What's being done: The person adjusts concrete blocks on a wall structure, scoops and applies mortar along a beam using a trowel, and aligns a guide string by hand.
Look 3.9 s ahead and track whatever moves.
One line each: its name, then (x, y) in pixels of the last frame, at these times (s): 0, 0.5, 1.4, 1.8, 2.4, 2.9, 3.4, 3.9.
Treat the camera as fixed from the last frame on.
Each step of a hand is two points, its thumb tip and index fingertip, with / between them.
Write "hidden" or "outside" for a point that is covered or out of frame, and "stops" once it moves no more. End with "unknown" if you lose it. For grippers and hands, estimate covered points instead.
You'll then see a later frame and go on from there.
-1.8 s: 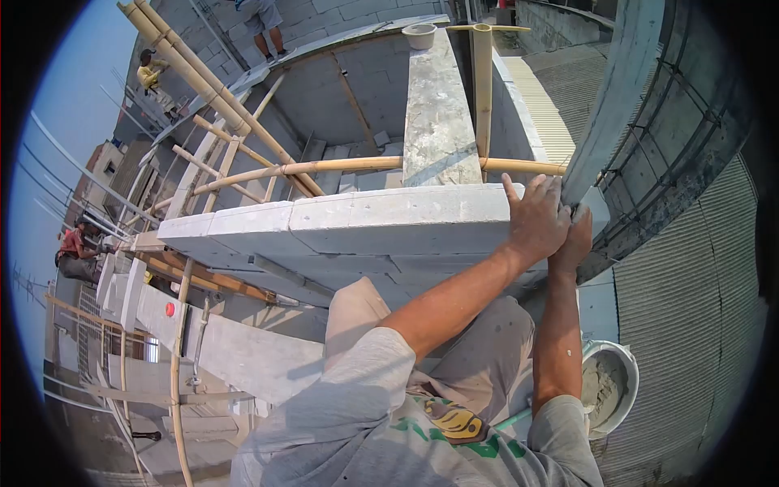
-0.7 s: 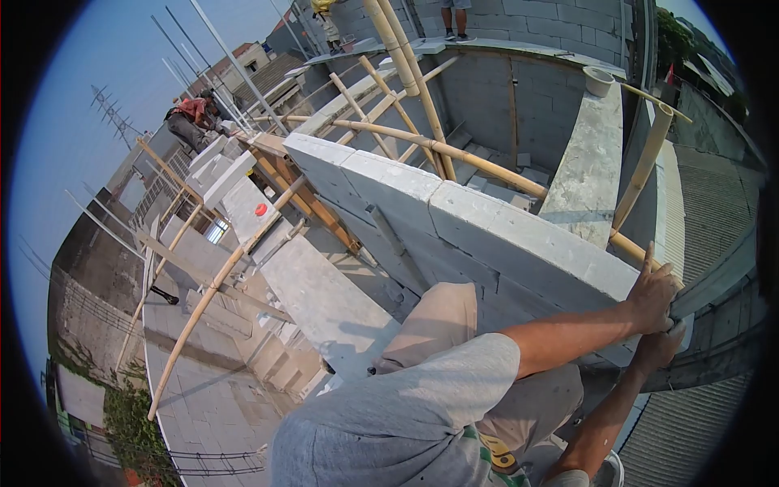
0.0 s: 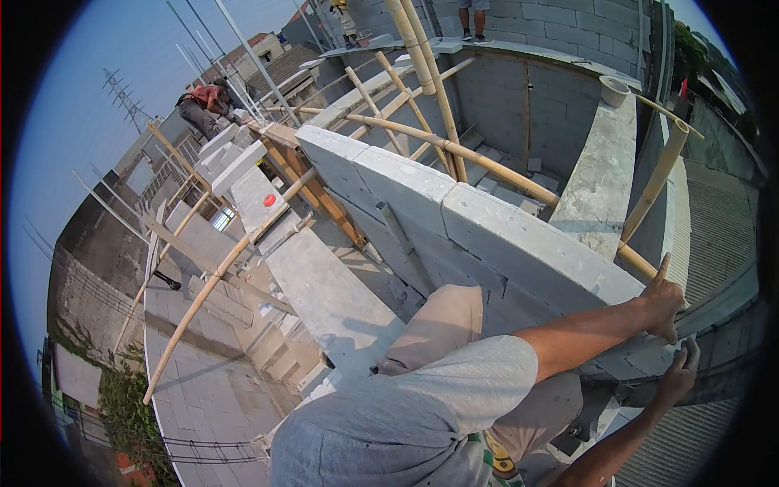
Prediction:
white mortar bucket: outside outside outside outside outside outside (582, 484) (552, 426)
wooden-handled trowel: outside outside outside outside outside outside outside (520, 483)
left hand: (671, 340)/(675, 303) (669, 345)/(673, 307) (671, 351)/(679, 310) (667, 344)/(680, 309) (615, 337)/(615, 323) (539, 320)/(534, 318) (402, 301)/(397, 313) (305, 272)/(306, 284)
right hand: (684, 349)/(692, 340) (684, 342)/(685, 337) (664, 353)/(677, 341) (672, 346)/(684, 334) (583, 458)/(592, 465) outside outside (605, 477)/outside

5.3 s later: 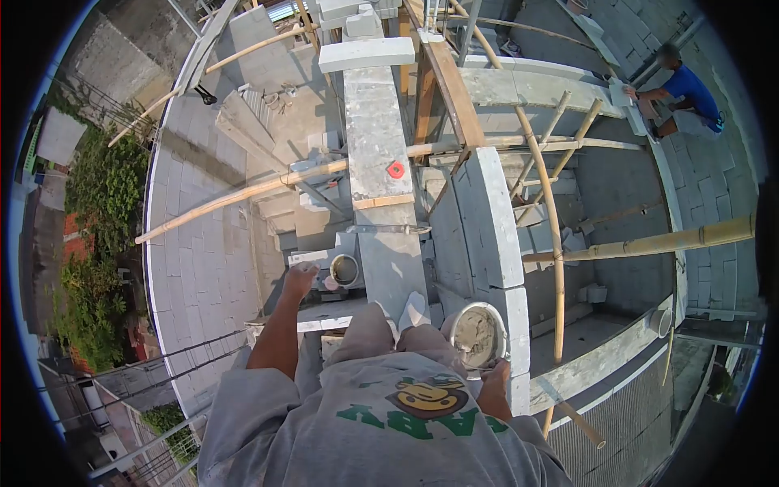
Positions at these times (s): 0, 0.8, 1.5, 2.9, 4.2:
white mortar bucket: (476, 337) (460, 260) (436, 174) (368, 37) (383, 29)
wooden-handled trowel: (463, 353) (448, 282) (432, 196) hidden (390, 36)
left hand: (317, 267)/(315, 272) (306, 185)/(302, 194) (305, 156)/(301, 166) (328, 65)/(324, 72) (338, 50)/(335, 56)
right hand: (499, 357)/(494, 361) (489, 287)/(486, 291) (462, 196)/(460, 200) (366, 47)/(370, 52) (377, 57)/(378, 66)

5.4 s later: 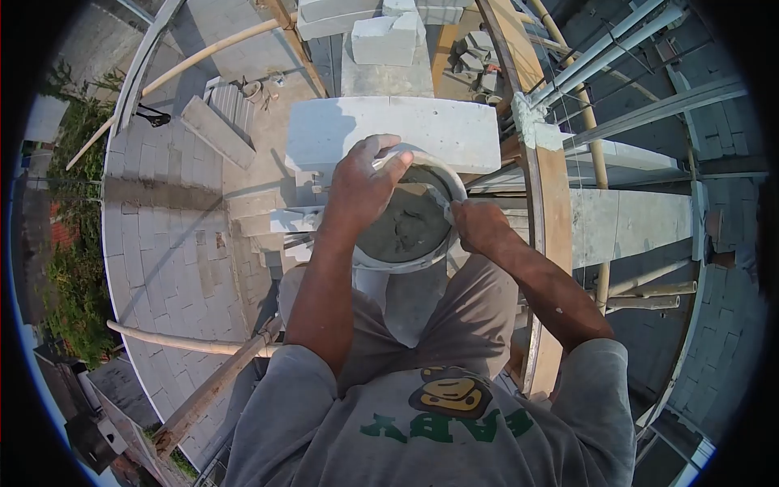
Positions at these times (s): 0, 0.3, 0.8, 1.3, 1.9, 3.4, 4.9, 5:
white mortar bucket: (407, 213) (400, 212) (425, 216) (451, 224) (465, 224) (408, 211) stops
wooden-handled trowel: (441, 207) (412, 206) (417, 224) (435, 234) (529, 213) (458, 223) (519, 240) (548, 225)
left hand: (408, 158)/(388, 145) (374, 159)/(354, 145) (405, 151)/(382, 138) (427, 161)/(407, 144) (448, 169)/(427, 152) (331, 192)/(309, 193) (342, 212)/(329, 203) (342, 212)/(327, 203)
right hand: (463, 228)/(462, 218) (424, 234)/(428, 226) (438, 266)/(445, 255) (441, 277)/(443, 273) (515, 256)/(514, 258) (483, 244)/(486, 236) (514, 264)/(513, 270) (528, 255)/(524, 259)

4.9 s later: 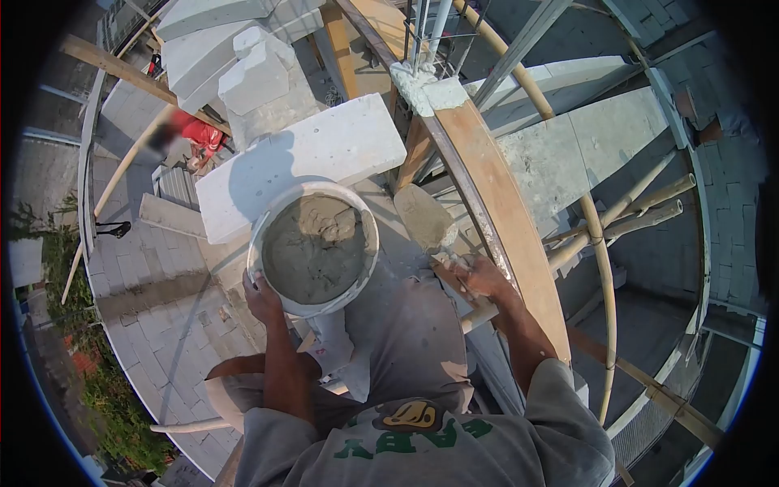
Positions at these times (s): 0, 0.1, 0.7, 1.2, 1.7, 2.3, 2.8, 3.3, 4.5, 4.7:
wooden-handled trowel: (432, 234) (463, 201) (453, 113) (425, 113) (397, 122) (393, 99) (379, 90) (382, 111) (479, 179) (420, 161)
right hand: (445, 260)/(455, 262) (459, 242)/(462, 246) (431, 128)/(439, 137) (408, 136)/(422, 139) (387, 158)/(402, 155) (383, 139)/(400, 127) (394, 132)/(401, 114) (393, 170)/(400, 149) (451, 203)/(461, 204) (416, 219)/(434, 203)

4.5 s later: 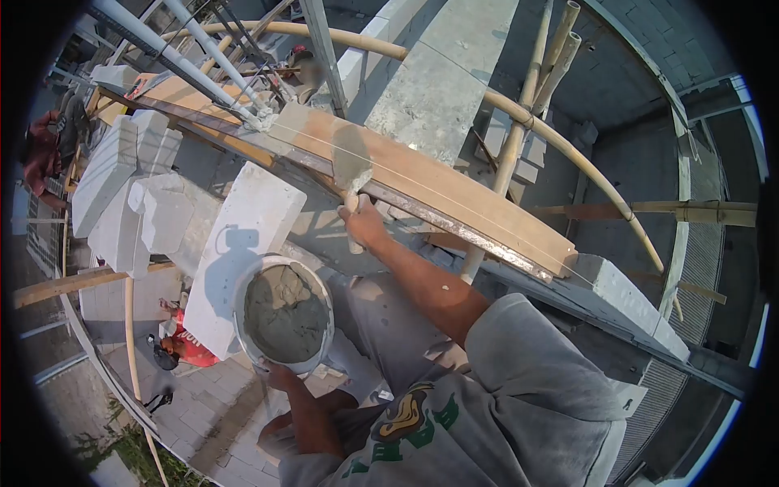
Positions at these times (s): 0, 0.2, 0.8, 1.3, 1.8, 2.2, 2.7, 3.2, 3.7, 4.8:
wooden-handled trowel: (352, 170) (293, 199) (558, 267) (515, 224) (303, 183) (284, 295) (283, 329) (280, 340) (281, 314) (302, 125)
right hand: (341, 209)/(356, 201) (322, 244)/(332, 219) (536, 293)/(541, 296) (494, 262)/(499, 261) (337, 219)/(345, 199) (317, 282)/(299, 267) (311, 331)/(313, 322) (315, 348)/(323, 335) (328, 332)/(336, 323) (334, 150)/(341, 137)

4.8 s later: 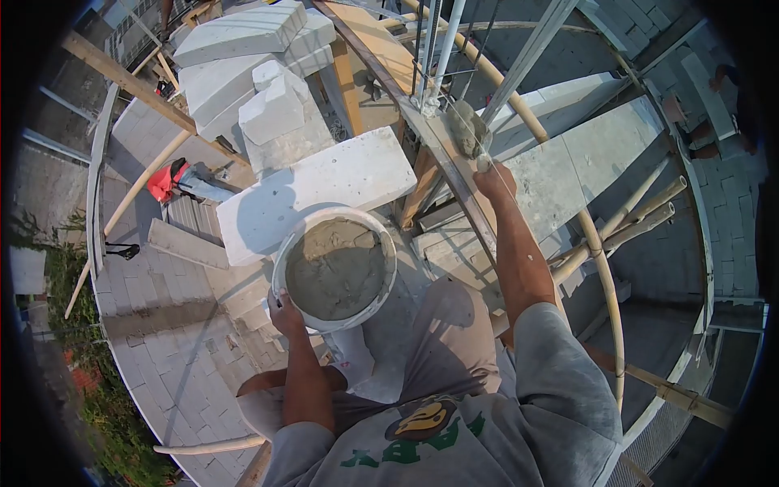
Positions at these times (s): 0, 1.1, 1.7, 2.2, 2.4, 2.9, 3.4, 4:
wooden-handled trowel: (469, 138) (532, 259) (551, 318) (540, 279) (482, 247) (343, 261) (329, 285) (382, 269)
left hand: (282, 291)/(273, 287) (282, 288)/(270, 287) (280, 287)/(271, 286) (281, 288)/(271, 288) (283, 289)/(271, 288) (282, 289)/(275, 288) (283, 289)/(275, 288) (264, 273)/(252, 284)
right hand: (480, 175)/(488, 169) (532, 304)/(544, 290) (543, 363)/(555, 352) (530, 321)/(530, 318) (492, 296)/(491, 291) (366, 282)/(367, 275) (357, 304)/(364, 296) (424, 311)/(429, 301)

